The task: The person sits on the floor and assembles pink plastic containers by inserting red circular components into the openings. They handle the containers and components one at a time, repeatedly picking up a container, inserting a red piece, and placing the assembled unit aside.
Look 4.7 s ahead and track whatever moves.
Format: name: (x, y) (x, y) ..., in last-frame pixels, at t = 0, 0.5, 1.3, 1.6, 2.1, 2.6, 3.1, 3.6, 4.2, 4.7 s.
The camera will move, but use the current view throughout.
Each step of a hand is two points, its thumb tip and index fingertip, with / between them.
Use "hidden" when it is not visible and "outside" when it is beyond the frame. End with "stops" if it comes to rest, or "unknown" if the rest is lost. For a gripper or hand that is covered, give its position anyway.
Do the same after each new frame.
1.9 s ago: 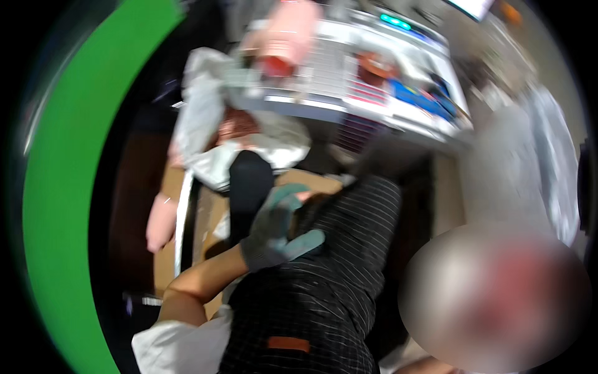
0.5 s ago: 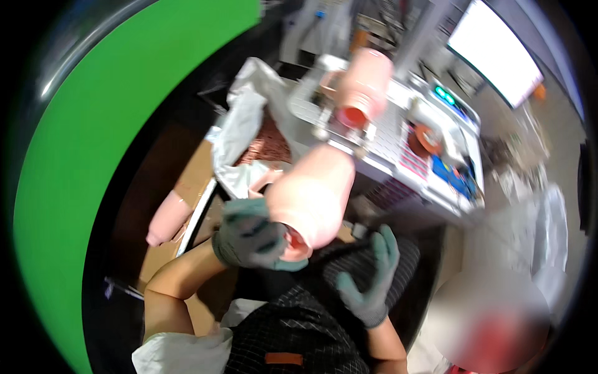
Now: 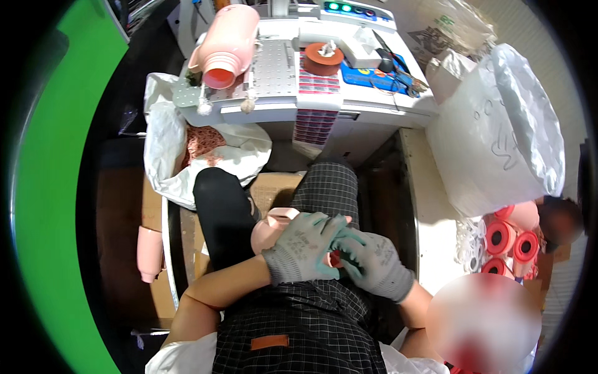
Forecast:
pink plastic jug with handle: (278, 232) (274, 232) (276, 233) (300, 224) (322, 235) (327, 235) (332, 228) (323, 220) (325, 218) (323, 213)
translucent white gasket ring: hidden hidden hidden hidden (461, 267) (459, 261) (421, 218) (336, 211) (310, 245) hidden
left hand: (338, 268)/(346, 224) (337, 275)/(355, 229) (324, 279)/(327, 249) (334, 275)/(339, 250) (307, 246)/(326, 210) (316, 247)/(331, 211) (327, 245)/(340, 197) (317, 250)/(317, 233) (312, 256)/(305, 237) (306, 229)/(309, 217)
right hand: (342, 262)/(339, 248) (347, 269)/(345, 263) (391, 194)/(384, 187) (322, 170)/(330, 145) (460, 258)/(463, 261) (457, 256)/(460, 254) (418, 230)/(418, 225) (322, 245)/(333, 232) (304, 259)/(311, 242) (298, 250)/(309, 243)

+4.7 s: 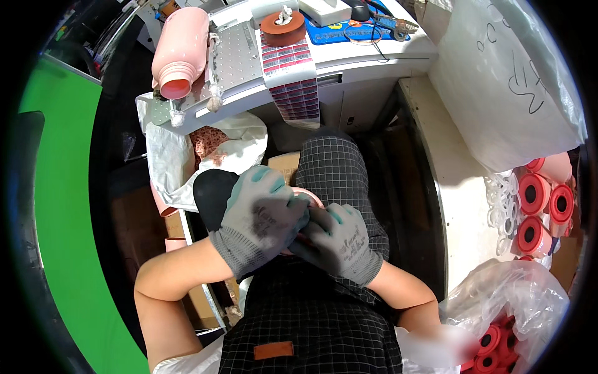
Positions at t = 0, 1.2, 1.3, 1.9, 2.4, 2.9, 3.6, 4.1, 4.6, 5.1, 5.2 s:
pink plastic jug with handle: (181, 49) (181, 49) (181, 49) (181, 49) (181, 49) (181, 49) (166, 53) (210, 268) (209, 261) (225, 263) (242, 263)
pink plastic jug with handle: (305, 204) (355, 208) (388, 175) (374, 167) (372, 172) (373, 177) (367, 96) (187, 48) (188, 43) (193, 36) (177, 43)
red and white barcode sticker: hidden hidden hidden hidden (278, 111) (338, 152) (338, 51) hidden hidden hidden hidden
left hand: (296, 222)/(296, 208) (313, 201)/(307, 169) (293, 136)/(271, 114) (277, 96)/(260, 75) (286, 116)/(281, 111) (331, 151)/(331, 149) (180, 110)/(180, 95) (260, 248)/(251, 240) (256, 230)/(240, 224) (248, 241)/(239, 207) (246, 239)/(236, 190)
right hand: (295, 244)/(305, 235) (430, 228)/(410, 211) (445, 232)/(430, 202) (392, 235)/(432, 196) (382, 238)/(422, 207) (376, 243)/(419, 210) (418, 175)/(431, 128) (188, 104)/(172, 63) (179, 93)/(165, 62) (176, 108)/(169, 54) (183, 114)/(172, 62)

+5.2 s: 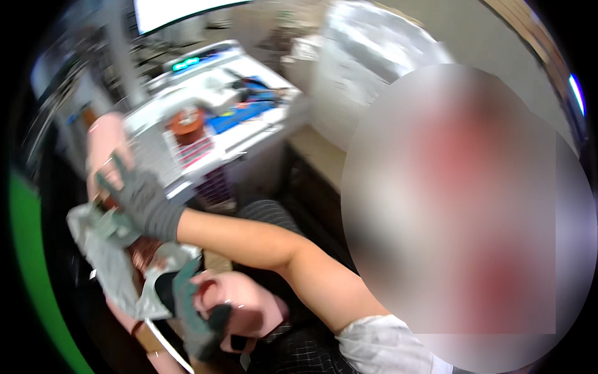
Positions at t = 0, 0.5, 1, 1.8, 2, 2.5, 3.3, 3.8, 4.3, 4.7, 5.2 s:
pink plastic jug with handle: (245, 307) (282, 295) (282, 281) (290, 289) (287, 287) (278, 279) (269, 271) (271, 276) (280, 267) (465, 162) (472, 166)
pink plastic jug with handle: (108, 151) (115, 162) stops
red round base cap: hidden hidden hidden hidden hidden (455, 242) (319, 223) (313, 245) (323, 220) (430, 194) (464, 181)
red and white barcode sticker: hidden hidden (291, 282) (313, 269) (310, 263) (266, 267) (267, 259) (270, 252) hidden hidden hidden
left hand: (230, 306)/(203, 272) (211, 282)/(206, 252) (221, 271)/(224, 269) (244, 288)/(241, 274) (246, 288)/(242, 271) (214, 280)/(229, 274) (219, 290)/(221, 279) (232, 289)/(239, 280) (227, 297)/(220, 285) (261, 285)/(230, 256) (151, 331)/(138, 332)
right hand: (131, 221)/(114, 170) (482, 235)/(483, 235) (477, 271)/(491, 268) (476, 271)/(489, 271) (470, 273)/(485, 269) (465, 233)/(472, 221) (321, 238)/(318, 214) (317, 271)/(312, 237) (330, 238)/(322, 223) (412, 181)/(415, 172) (421, 172)/(419, 169)

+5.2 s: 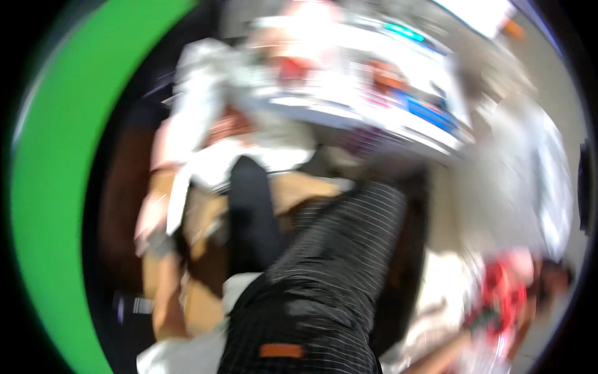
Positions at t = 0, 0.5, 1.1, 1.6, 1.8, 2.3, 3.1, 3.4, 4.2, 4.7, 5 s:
pink plastic jug with handle: (509, 304) (502, 326) stops
pink plastic jug with handle: (152, 217) (192, 227) (283, 241) (302, 247) (297, 246) (292, 245) (283, 257) (306, 255) (353, 246) (351, 254) (339, 253)
red round base cap: (495, 309) (499, 321) stops
translucent white gasket ring: hidden hidden hidden hidden hidden hidden hidden hidden (472, 270) (353, 228) (338, 225)
left hand: (175, 191)/(161, 182) (174, 167)/(168, 165) (206, 236)/(201, 216) (351, 288)/(371, 247) (352, 289)/(369, 254) (342, 296)/(365, 262) (321, 305)/(338, 271) (302, 283)/(321, 250) (334, 256)/(358, 191) (328, 256)/(335, 247) (319, 254)/(321, 243)
right hand: (482, 271)/(482, 267) (383, 234)/(381, 221) (318, 269)/(343, 202) (364, 274)/(368, 264) (358, 284)/(362, 276) (342, 294)/(350, 288) (294, 170)/(315, 140) (344, 205)/(353, 190) (471, 260)/(473, 259) (352, 240)/(359, 216) (328, 260)/(335, 241)

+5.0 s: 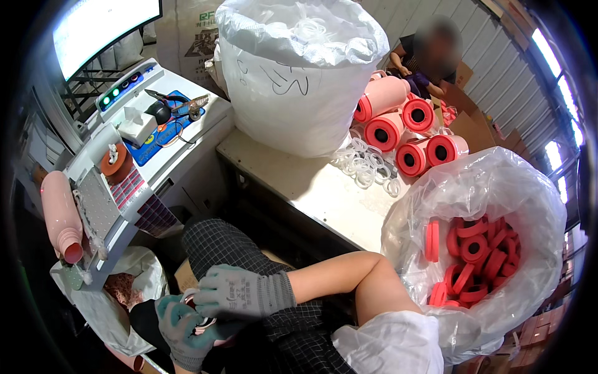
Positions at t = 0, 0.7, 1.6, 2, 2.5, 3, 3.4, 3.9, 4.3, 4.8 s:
pink plastic jug with handle: (206, 320) (208, 326) (229, 311) (236, 310) (232, 299) (196, 300) (199, 305) (196, 326) (190, 333) (196, 331)
crumpled white tissue: (112, 153) (112, 153) (112, 153) (112, 153) (112, 153) (112, 153) (112, 153) (112, 153) (112, 153) (111, 169)
red and white barcode sticker: hidden hidden hidden hidden (142, 228) (160, 311) (169, 318) (175, 332) (191, 325) (191, 319)
left hand: (213, 323)/(199, 319) (198, 298)/(187, 292) (170, 245)/(154, 242) (156, 234)/(142, 225) (144, 231)/(136, 227) (156, 318)/(159, 317) (166, 321)/(170, 322) (157, 340)/(156, 333) (150, 320)/(158, 319) (157, 316)/(162, 312)
right hand: (214, 325)/(201, 310) (217, 325)/(205, 308) (267, 311)/(246, 277) (292, 313)/(254, 285) (290, 321)/(262, 271) (247, 323)/(218, 294) (254, 328)/(224, 310) (258, 342)/(224, 316) (134, 170)/(139, 157) (118, 167)/(122, 160)

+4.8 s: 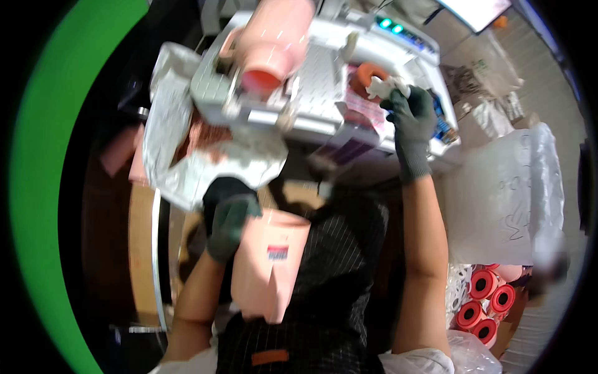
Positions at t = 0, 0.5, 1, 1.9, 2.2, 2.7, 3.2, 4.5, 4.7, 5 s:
pink plastic jug with handle: (274, 42) (274, 42) (274, 42) (274, 42) (274, 42) (274, 42) (274, 42) (268, 287) (270, 287) (260, 249)
pink plastic jug with handle: (269, 265) (267, 269) (268, 270) (269, 267) (268, 266) (253, 255) (324, 213) (278, 29) (275, 26) (279, 36)
crumpled white tissue: (385, 88) (292, 224) (288, 243) (385, 74) (377, 81) (383, 77) stops
red and white barcode sticker: (278, 252) (280, 251) (280, 260) (272, 260) (270, 259) (242, 225) (315, 172) hidden hidden hidden
left hand: (250, 213)/(256, 214) (254, 213)/(257, 222) (262, 228)/(264, 213) (254, 214)/(257, 217) (256, 215)/(255, 215) (238, 197)/(235, 197) (238, 155)/(233, 146) (261, 279)/(242, 240) (265, 286)/(252, 239) (217, 274)/(187, 224)
right hand: (392, 95)/(395, 95) (300, 245)/(309, 239) (282, 243)/(299, 245) (384, 74)/(392, 79) (373, 81)/(382, 82) (404, 108)/(406, 97) (362, 288)/(361, 231) (257, 86)/(262, 36) (249, 86)/(257, 33) (374, 166)/(374, 148)

